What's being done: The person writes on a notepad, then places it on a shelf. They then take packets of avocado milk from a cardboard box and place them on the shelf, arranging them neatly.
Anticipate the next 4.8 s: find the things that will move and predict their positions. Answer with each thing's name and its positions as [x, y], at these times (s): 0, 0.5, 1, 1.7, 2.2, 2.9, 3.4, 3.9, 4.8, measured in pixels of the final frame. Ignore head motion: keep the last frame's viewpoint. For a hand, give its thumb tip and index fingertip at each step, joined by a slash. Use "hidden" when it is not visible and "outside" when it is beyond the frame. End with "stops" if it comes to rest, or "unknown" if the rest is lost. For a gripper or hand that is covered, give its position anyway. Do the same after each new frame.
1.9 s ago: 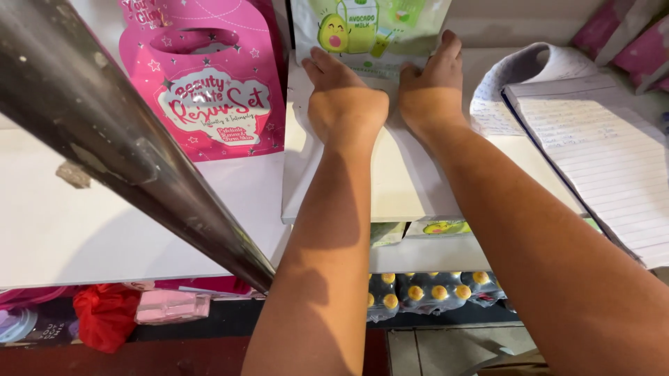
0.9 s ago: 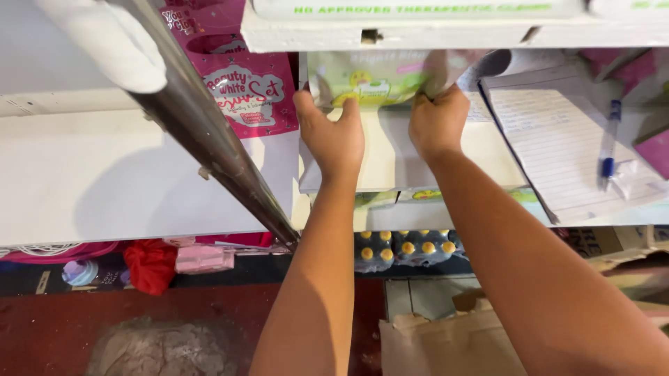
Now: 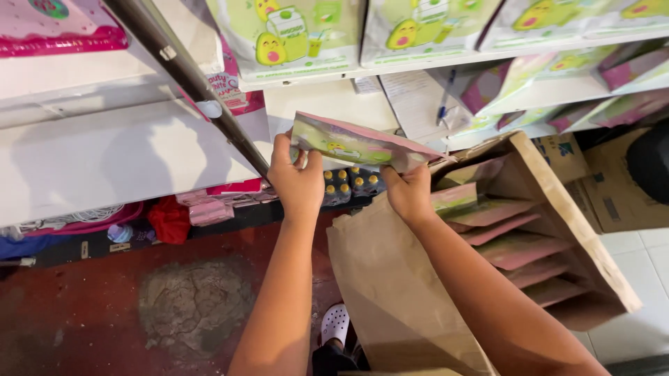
pink and green avocado milk pouch: [361, 144] [545, 184] [514, 228] [459, 223] [464, 221] stops
open cardboard box: [486, 256] [486, 256] [486, 256] [486, 256] [486, 256] [471, 270] [468, 273] [474, 276] [479, 269]
left hand: [312, 147]/[303, 134] [499, 189]/[454, 116] [474, 232]/[467, 221] [444, 240]/[450, 203] [420, 282]/[464, 218] [408, 254]/[406, 258] [412, 256]/[412, 258] [414, 257]/[413, 260] [418, 277]/[416, 281]
right hand: [383, 166]/[381, 160] [538, 200]/[536, 199] [543, 238]/[557, 229] [503, 267]/[538, 234] [470, 262]/[511, 243] [422, 291]/[423, 288] [423, 293]/[425, 288] [425, 293]/[428, 290] [434, 304]/[437, 299]

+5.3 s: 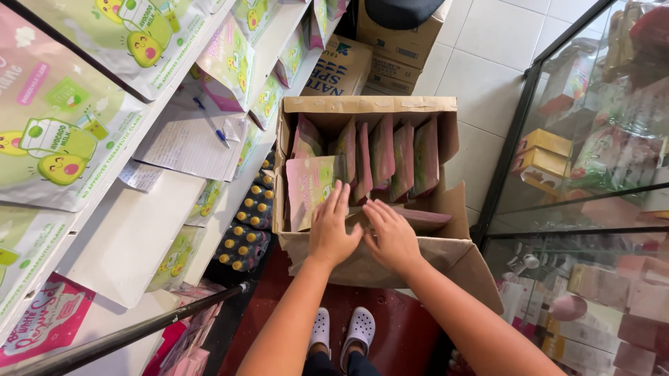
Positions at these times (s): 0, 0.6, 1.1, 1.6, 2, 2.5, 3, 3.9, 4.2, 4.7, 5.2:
left hand: [358, 227]/[348, 186] [338, 181]/[323, 142] [347, 130]/[332, 89] [380, 68]/[354, 30] [381, 53]/[349, 21] [372, 15]/outside outside outside outside outside outside
right hand: [366, 236]/[364, 209] [363, 189]/[374, 156] [364, 141]/[380, 104] [392, 79]/[397, 33] [404, 61]/[397, 10] [391, 13]/outside outside outside outside outside outside

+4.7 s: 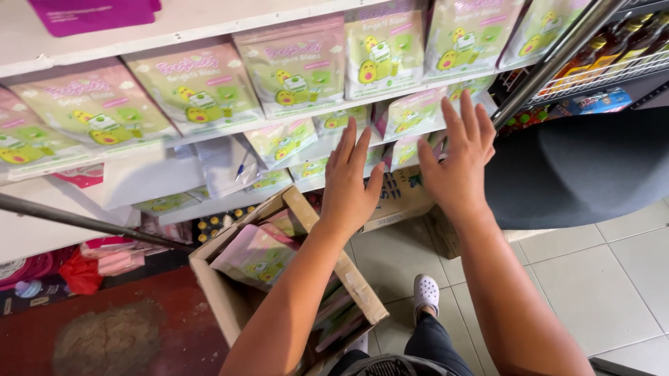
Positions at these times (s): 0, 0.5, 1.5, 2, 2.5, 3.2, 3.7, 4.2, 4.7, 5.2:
pair of pink and green avocado milk pouches: [544, 29] [544, 29] [553, 27] [551, 37] [548, 41] [479, 73] [463, 80] [485, 76] [531, 85] [427, 147]
left hand: [381, 167]/[367, 130] [513, 92]/[504, 55] [505, 97]/[518, 54] [520, 92]/[511, 46] [517, 101]/[505, 52] [480, 63]/[477, 58] [462, 69]/[458, 64] [473, 63]/[464, 60] [529, 48]/[515, 36] [409, 123]/[400, 117]
right hand: [421, 149]/[443, 103] [537, 70]/[558, 32] [561, 29]/outside [552, 43]/[557, 40] [577, 54]/[565, 50] [572, 24]/outside [532, 17]/outside [548, 29]/[544, 25] [605, 42]/[606, 29] [479, 113]/[475, 102]

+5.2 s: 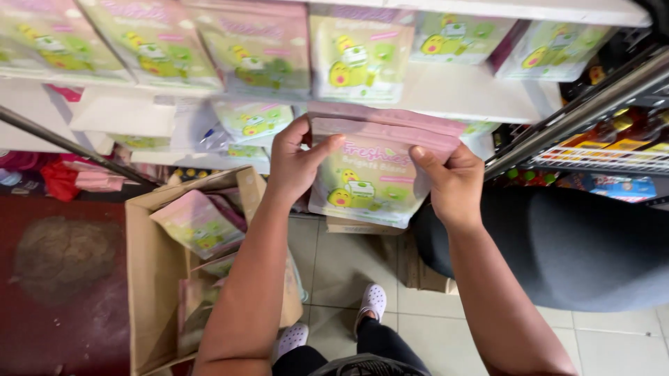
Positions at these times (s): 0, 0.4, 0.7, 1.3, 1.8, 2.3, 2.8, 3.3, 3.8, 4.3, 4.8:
pair of pink and green avocado milk pouches: [374, 167] [223, 205] [187, 233] [190, 225] [219, 230] [213, 228] stops
pair of pink and green avocado milk pouches: [551, 50] [551, 50] [551, 50] [551, 50] [551, 50] [551, 50] [551, 50] [551, 50] [551, 50] [556, 56] [523, 69]
left hand: [341, 139]/[335, 129] [193, 186]/[184, 175] [158, 220]/[152, 212] [165, 225]/[163, 219] [210, 237]/[200, 226] [224, 206]/[204, 178] [321, 175]/[302, 134] [476, 129]/[477, 81] [515, 90]/[514, 49] [523, 74]/[516, 56] [496, 91]/[487, 88]
right hand: [418, 150]/[419, 135] [265, 185]/[271, 175] [216, 211]/[222, 204] [225, 204]/[217, 197] [251, 222]/[247, 214] [237, 220]/[226, 187] [334, 181]/[346, 140] [502, 132]/[550, 91] [509, 97]/[539, 61] [478, 111]/[544, 73] [497, 109]/[547, 74]

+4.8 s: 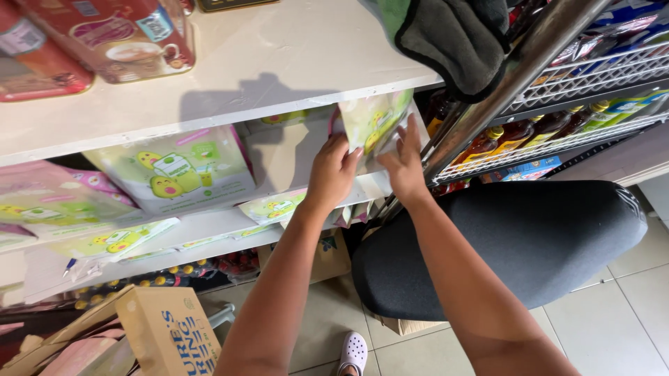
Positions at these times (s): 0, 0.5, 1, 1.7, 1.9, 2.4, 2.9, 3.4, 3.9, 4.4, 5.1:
pair of pink and green avocado milk pouches: [376, 123] [303, 141] [303, 143] [361, 140] [363, 142] [357, 142] [353, 163] [340, 190] [216, 321] outside outside
left hand: [360, 150]/[351, 148] [276, 165]/[262, 173] [270, 166]/[252, 170] [278, 166]/[237, 140] [276, 156]/[238, 131] [278, 167]/[237, 143] [312, 164]/[268, 116] [288, 168]/[277, 156] [149, 322]/[141, 318] outside outside
right hand: [377, 160]/[411, 113] [370, 106]/[357, 98] [348, 105]/[346, 95] [413, 136]/[409, 126] [416, 139]/[412, 132] [422, 126]/[426, 102] [395, 149]/[396, 136] [379, 172]/[385, 157] [237, 300]/[241, 280] outside outside

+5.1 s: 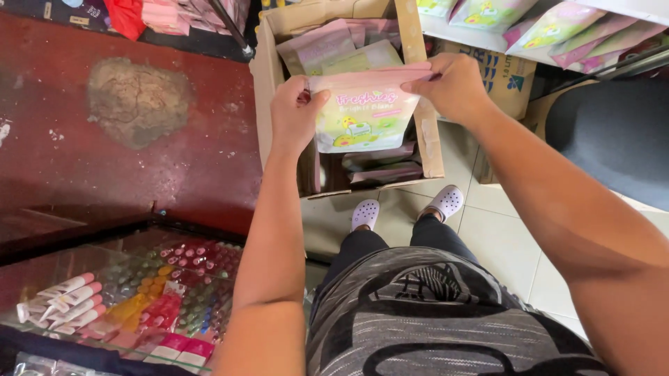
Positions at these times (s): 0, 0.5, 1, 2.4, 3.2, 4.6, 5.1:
pair of pink and green avocado milk pouches: [364, 110] [356, 71] [372, 97] [329, 29] stops
left hand: [327, 93]/[315, 87] [315, 50]/[301, 34] [342, 95]/[343, 89] outside outside outside outside
right hand: [407, 85]/[416, 73] [420, 43]/[430, 37] [429, 92]/[424, 84] outside outside outside outside

